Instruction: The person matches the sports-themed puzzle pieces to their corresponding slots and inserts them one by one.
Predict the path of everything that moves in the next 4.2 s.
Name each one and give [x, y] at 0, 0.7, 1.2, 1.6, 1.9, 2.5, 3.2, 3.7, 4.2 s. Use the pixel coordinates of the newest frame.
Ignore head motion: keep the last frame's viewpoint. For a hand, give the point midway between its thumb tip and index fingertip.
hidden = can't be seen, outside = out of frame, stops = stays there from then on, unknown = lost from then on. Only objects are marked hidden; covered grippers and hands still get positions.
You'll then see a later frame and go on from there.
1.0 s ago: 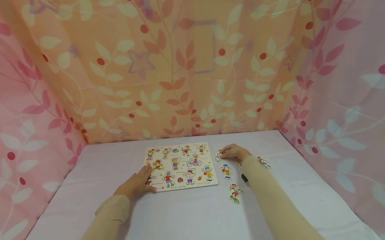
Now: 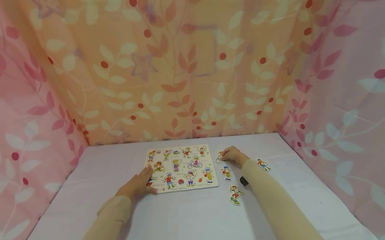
cyclist puzzle piece: [223, 158] [214, 155] [204, 158] [195, 162] stops
right hand: [221, 159] [212, 157] [203, 160] [196, 163] [193, 164] [193, 166] [197, 163] [225, 148] [241, 147]

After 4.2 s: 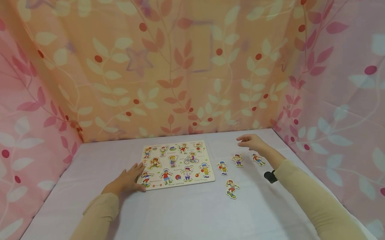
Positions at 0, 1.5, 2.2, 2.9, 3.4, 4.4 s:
green skateboard rider puzzle piece: [232, 189] [231, 189] [231, 189] [219, 175] [202, 173] [176, 171]
right hand: [237, 143] [232, 186] [232, 188] [217, 175] [201, 171] [176, 169]

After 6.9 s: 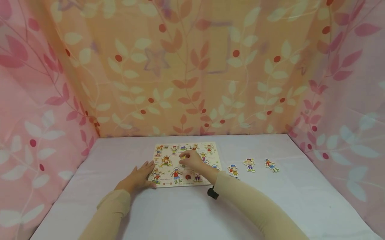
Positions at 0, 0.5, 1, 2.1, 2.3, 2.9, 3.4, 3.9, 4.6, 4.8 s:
red-shirted roller skater puzzle piece: [271, 166] [271, 166] [271, 166] [271, 166] [271, 166] [272, 165] [270, 161] [262, 159] [244, 159] [238, 159]
right hand: [178, 160] [209, 153] [234, 148] [274, 161] [274, 164] [271, 167] [270, 163] [261, 161] [243, 159] [236, 160]

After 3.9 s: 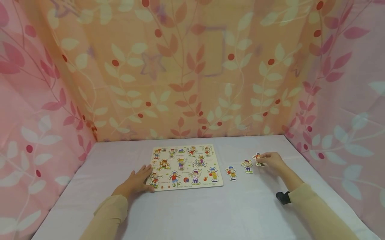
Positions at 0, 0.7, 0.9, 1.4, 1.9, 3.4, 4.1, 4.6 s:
red-shirted roller skater puzzle piece: [259, 159] [241, 160] [235, 161] [222, 162] [211, 166] [177, 177] stops
right hand: [258, 161] [240, 161] [233, 162] [221, 163] [209, 167] [177, 179] [175, 178] [204, 164]

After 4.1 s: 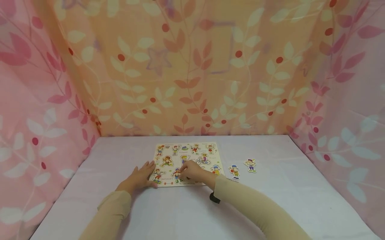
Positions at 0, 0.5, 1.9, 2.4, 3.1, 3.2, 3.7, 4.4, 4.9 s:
purple-capped child puzzle piece: [250, 165] [250, 165] [252, 165] [252, 165] [251, 165] [252, 165] [245, 163] [225, 163] [216, 166]
right hand: [179, 175] [208, 162] [250, 161] [251, 161] [251, 167] [251, 167] [244, 164] [224, 164] [214, 166]

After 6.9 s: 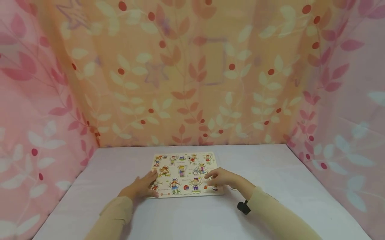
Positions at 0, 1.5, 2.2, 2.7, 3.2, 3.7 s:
basketball player puzzle piece: hidden [232, 182] [232, 181] [226, 179] [218, 183] [215, 183]
right hand: [205, 182] [232, 183] [232, 182] [226, 181] [218, 183] [214, 183]

